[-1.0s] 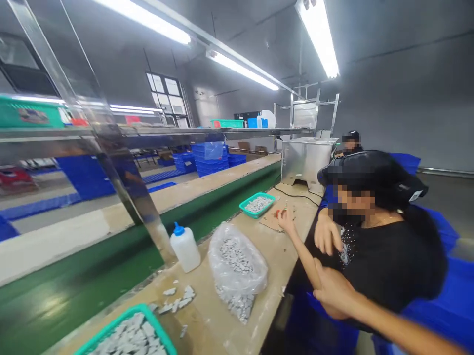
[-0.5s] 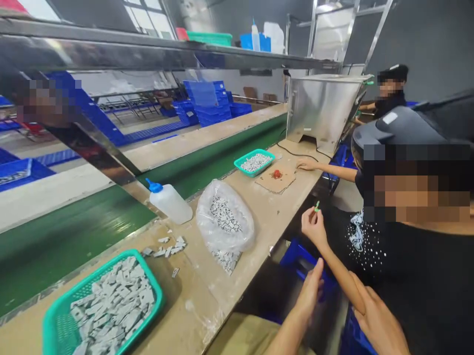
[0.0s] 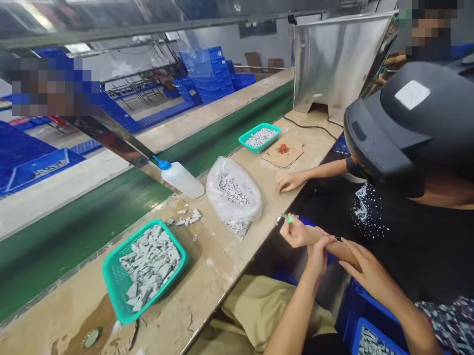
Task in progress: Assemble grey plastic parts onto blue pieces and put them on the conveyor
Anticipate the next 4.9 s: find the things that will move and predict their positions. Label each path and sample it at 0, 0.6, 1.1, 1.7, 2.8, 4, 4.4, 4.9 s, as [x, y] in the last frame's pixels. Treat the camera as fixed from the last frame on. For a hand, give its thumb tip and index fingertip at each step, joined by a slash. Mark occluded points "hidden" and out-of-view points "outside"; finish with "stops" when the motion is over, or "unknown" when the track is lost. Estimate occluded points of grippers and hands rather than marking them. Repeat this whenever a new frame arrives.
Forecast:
small green figurine: hidden [266, 191] [266, 191] [269, 191] [181, 345] outside outside outside
left hand: [334, 237]/[327, 235] [334, 217]/[329, 217] [317, 240]/[317, 248] [263, 285]/[271, 291] [193, 337]/[204, 333] outside [193, 352]/outside outside
right hand: [342, 257]/[340, 238] [337, 237]/[338, 223] [291, 222]/[287, 216] [270, 192]/[271, 193] [203, 334]/[196, 336] [195, 347]/[198, 354] [190, 340]/[184, 353] [141, 344]/outside

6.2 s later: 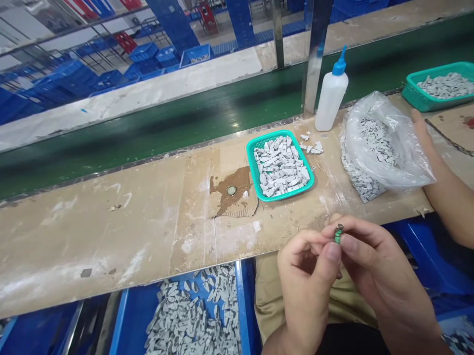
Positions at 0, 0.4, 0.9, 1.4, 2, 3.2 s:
small green figurine: [338, 235] [326, 234] [320, 235] [322, 234] [320, 232] [328, 194]
left hand: [334, 244]/[336, 251] [318, 242]/[328, 252] [313, 240]/[323, 259] [322, 246]/[325, 256] [325, 241]/[322, 242] [332, 196]/[329, 191]
right hand: [334, 237]/[325, 235] [322, 237]/[320, 242] [319, 232]/[312, 231] [319, 229]/[309, 237] [328, 233]/[316, 226] [372, 222]/[368, 221]

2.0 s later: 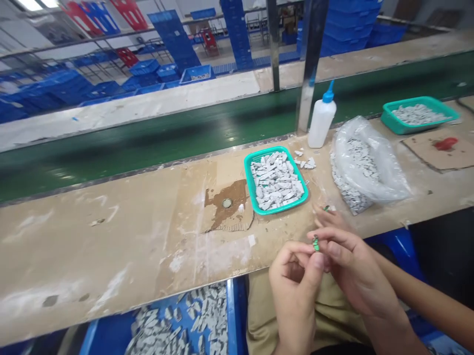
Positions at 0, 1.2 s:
small green figurine: [315, 245] [322, 208]
left hand: [320, 253]/[317, 255] [325, 210]/[322, 205]
right hand: [323, 245]/[312, 239] [363, 235]/[359, 233]

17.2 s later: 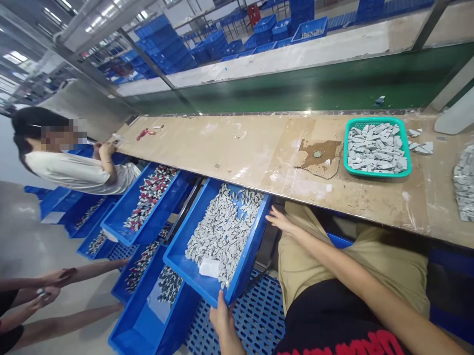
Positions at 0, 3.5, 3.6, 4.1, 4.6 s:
blue crate of grey parts: [218, 240] [219, 201] stops
small blue plastic piece: [380, 101] [380, 101] [380, 101] [304, 73] [307, 131]
small grey plastic part: hidden hidden hidden [378, 119] [337, 139]
left hand: [222, 287]/[219, 295] [296, 113]/[295, 110] [299, 108]/[297, 104] [297, 103]/[297, 99] [306, 131]/[313, 124]

